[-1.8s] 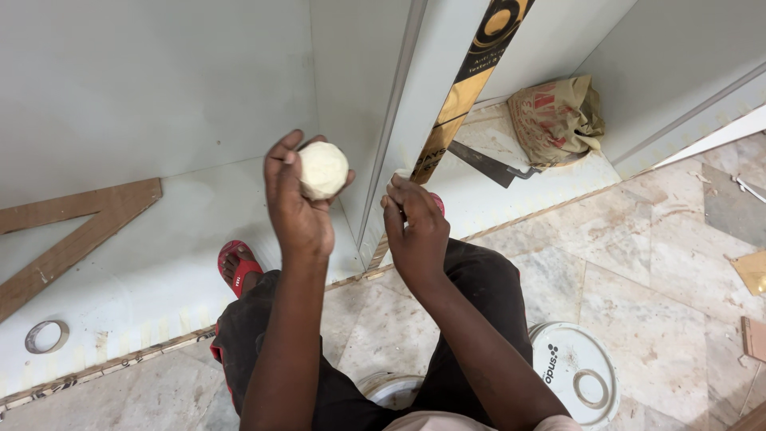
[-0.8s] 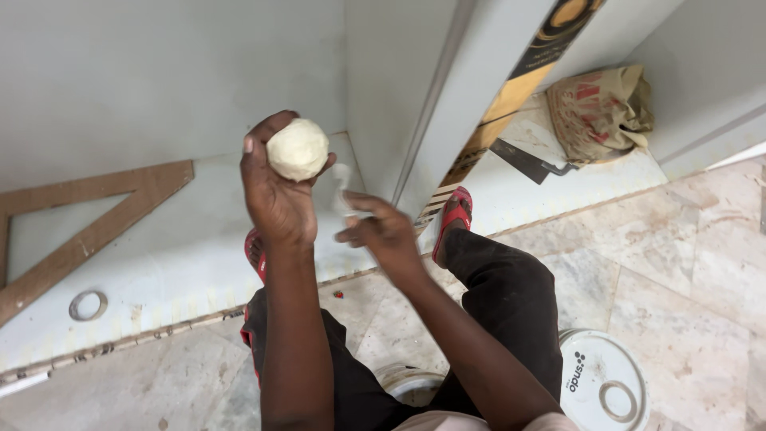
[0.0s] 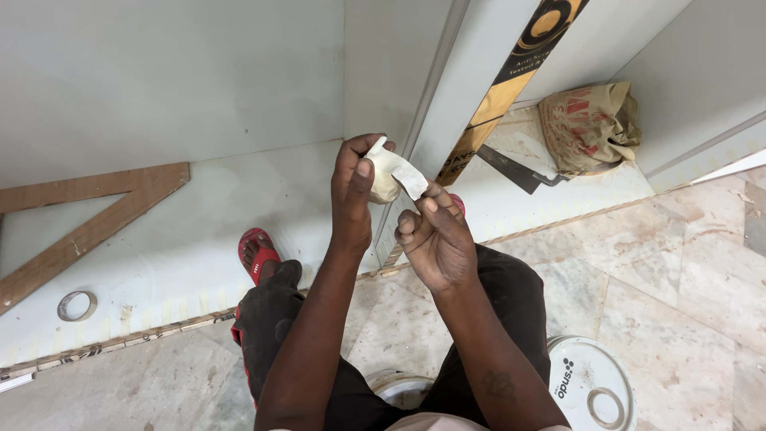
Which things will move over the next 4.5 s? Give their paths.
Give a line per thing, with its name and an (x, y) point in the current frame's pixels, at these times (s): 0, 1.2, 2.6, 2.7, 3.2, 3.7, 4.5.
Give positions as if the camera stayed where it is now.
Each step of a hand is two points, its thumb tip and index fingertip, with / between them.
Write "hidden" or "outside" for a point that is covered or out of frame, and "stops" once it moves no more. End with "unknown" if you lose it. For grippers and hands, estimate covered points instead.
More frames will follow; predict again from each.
ball of cream masking tape: (382, 180) (378, 183) (395, 208) (404, 212) (418, 215) (380, 192) (390, 193)
strip of masking tape: (397, 166) (385, 190) hidden hidden hidden hidden hidden
left hand: (363, 165)/(379, 142) (355, 159)/(366, 148) (385, 167)/(393, 165) (391, 168)/(400, 164) (397, 180)/(421, 190) (350, 156)/(382, 163) (369, 159)/(388, 164)
right hand: (431, 201)/(420, 184) (412, 213)/(411, 213) (404, 233)/(425, 198) (410, 236)/(428, 196) (430, 219)/(444, 217) (443, 192)/(433, 182) (428, 179)/(427, 163)

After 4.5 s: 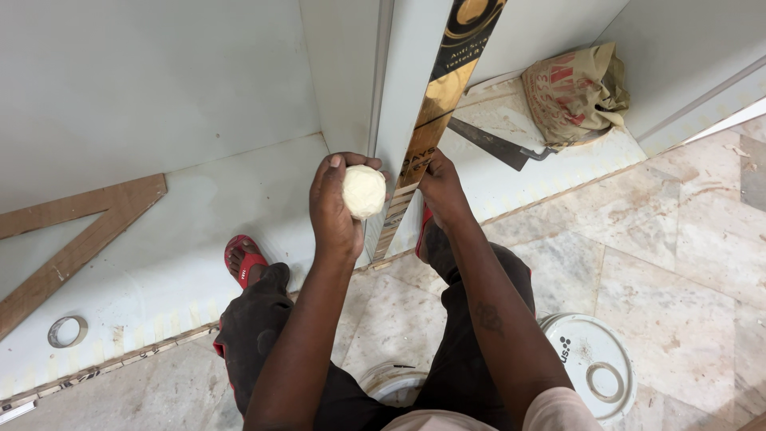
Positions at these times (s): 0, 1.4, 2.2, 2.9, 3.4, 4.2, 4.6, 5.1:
ball of cream masking tape: (364, 192) (370, 194) (354, 191) (329, 171) (315, 172) (339, 181) (342, 174) (347, 176)
strip of masking tape: (408, 188) (431, 175) (426, 180) (390, 197) (370, 152) (341, 171) (353, 174) (361, 179)
left hand: (336, 159)/(359, 161) (345, 163)/(366, 164) (330, 164)/(346, 158) (312, 158)/(314, 142) (278, 154)/(305, 143) (279, 163)/(336, 149) (319, 163)/(335, 142) (329, 167)/(342, 144)
right hand: (407, 170)/(405, 153) (448, 172)/(452, 164) (436, 189)/(431, 182) (380, 231)/(384, 201) (345, 194)/(370, 149) (376, 199)/(348, 174) (389, 197)/(362, 176) (400, 197)/(373, 182)

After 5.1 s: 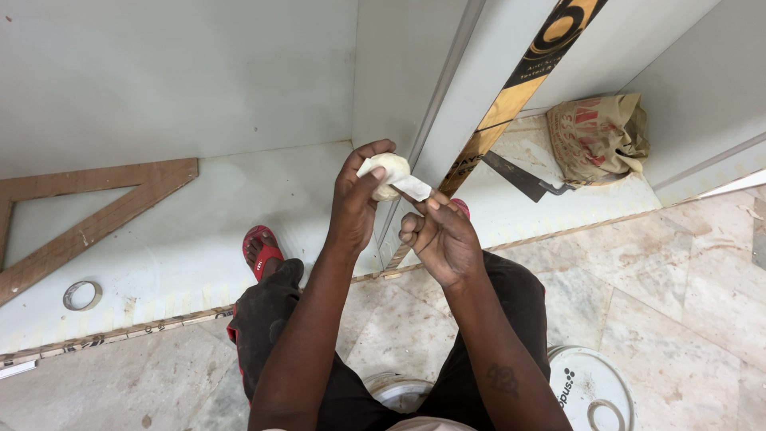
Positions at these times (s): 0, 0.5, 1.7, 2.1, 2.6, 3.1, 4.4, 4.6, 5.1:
ball of cream masking tape: (387, 176) (385, 182) (387, 183) (400, 191) (410, 208) (415, 227) (401, 210) stops
strip of masking tape: (400, 181) (404, 198) (405, 194) (419, 203) hidden hidden hidden hidden hidden
left hand: (372, 165)/(385, 146) (355, 154)/(374, 145) (370, 158)/(377, 155) (378, 162)/(388, 159) (390, 170)/(408, 168) (395, 185)/(419, 202) (388, 175)/(404, 184) stops
right hand: (436, 202)/(410, 185) (431, 207)/(411, 202) (437, 204)/(422, 206) (429, 206)/(432, 200) (426, 229)/(428, 191) (456, 221)/(450, 215) (434, 198)/(425, 182) stops

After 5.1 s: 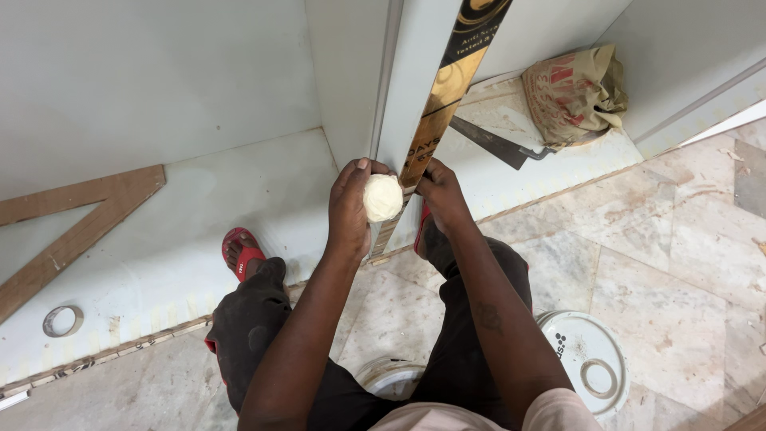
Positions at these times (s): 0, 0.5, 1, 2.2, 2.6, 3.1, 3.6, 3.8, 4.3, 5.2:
ball of cream masking tape: (382, 198) (381, 199) (362, 190) (337, 171) (326, 169) (309, 175) (338, 179) (339, 177) (344, 173) (361, 187)
strip of masking tape: (408, 190) (410, 192) (417, 187) (396, 207) (381, 176) (341, 147) (342, 182) (356, 181) (379, 179) (393, 190)
left hand: (363, 162)/(382, 172) (361, 163)/(382, 174) (338, 156)/(360, 162) (319, 154)/(323, 142) (309, 152)/(317, 139) (259, 150)/(305, 144) (273, 156)/(344, 146) (295, 162)/(345, 143) (336, 166)/(345, 137) (334, 165)/(352, 151)
right hand: (412, 181)/(406, 165) (413, 175)/(406, 170) (444, 186)/(441, 188) (400, 227)/(397, 214) (350, 225)/(367, 179) (360, 188)/(349, 154) (384, 201)/(357, 182) (391, 196)/(368, 181) (410, 187)/(395, 180) (395, 192)/(391, 188)

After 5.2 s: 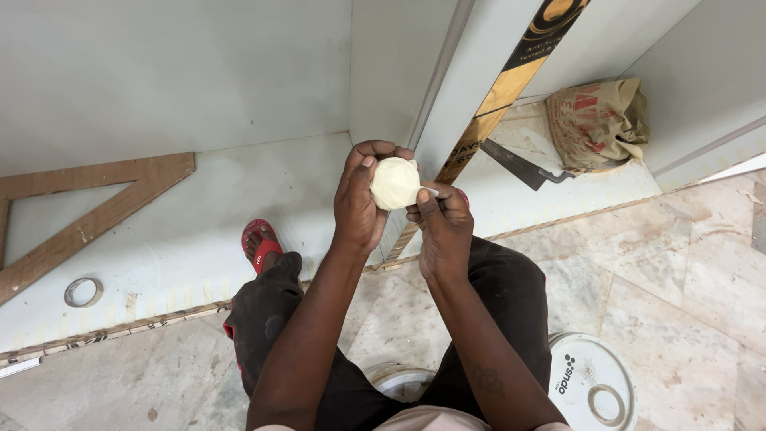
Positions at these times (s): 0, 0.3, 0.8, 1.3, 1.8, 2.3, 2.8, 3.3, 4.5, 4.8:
ball of cream masking tape: (394, 183) (406, 190) (415, 202) (417, 206) (390, 208) (390, 210) (388, 199) (383, 189) (336, 171) (330, 168)
strip of masking tape: hidden hidden hidden hidden hidden (412, 213) (418, 210) (430, 208) (390, 172) (374, 155)
left hand: (370, 159)/(389, 148) (375, 161)/(402, 151) (383, 171)/(419, 177) (381, 175)/(417, 182) (351, 163)/(389, 165) (355, 164)/(388, 180) (366, 167)/(385, 171) (366, 165)/(382, 162) (314, 157)/(325, 143) (302, 149)/(323, 139)
right hand: (425, 192)/(420, 188) (436, 201)/(435, 171) (425, 224)/(440, 191) (403, 226)/(432, 196) (453, 201)/(446, 187) (426, 202)/(420, 198) (437, 202)/(432, 204) (433, 210)/(438, 195) (356, 206)/(384, 171) (341, 195)/(365, 157)

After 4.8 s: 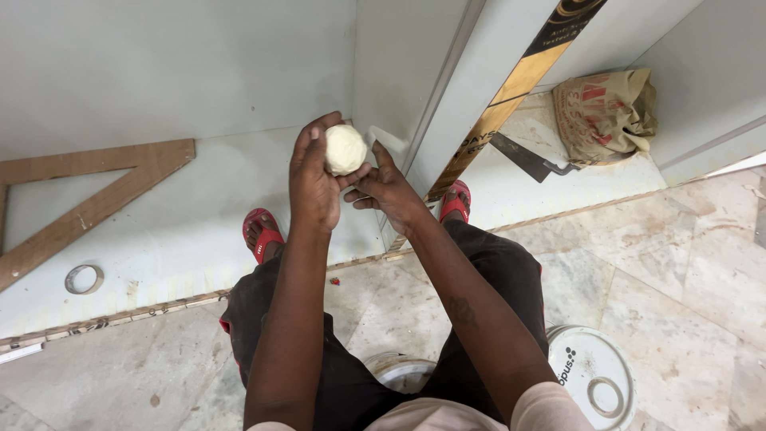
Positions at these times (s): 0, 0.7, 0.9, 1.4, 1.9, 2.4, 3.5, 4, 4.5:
ball of cream masking tape: (342, 150) (379, 168) (382, 164) (377, 154) (393, 168) (401, 178) (399, 241) (420, 255) (416, 249)
strip of masking tape: (385, 138) (381, 143) (393, 149) (405, 162) (417, 178) (426, 191) hidden hidden hidden
left hand: (314, 129)/(335, 119) (331, 137)/(385, 137) (346, 146)/(389, 132) (364, 133)/(379, 125) (372, 140)/(388, 138) (376, 142)/(398, 139) (384, 200)/(400, 218) (422, 220)/(430, 232) (416, 217)/(423, 231)
right hand: (352, 177)/(376, 139) (415, 191)/(388, 148) (421, 190)/(398, 156) (432, 186)/(417, 174) (418, 182)/(414, 185) (422, 192)/(417, 185) (396, 254)/(406, 228) (418, 183)/(407, 176) (406, 194)/(405, 195)

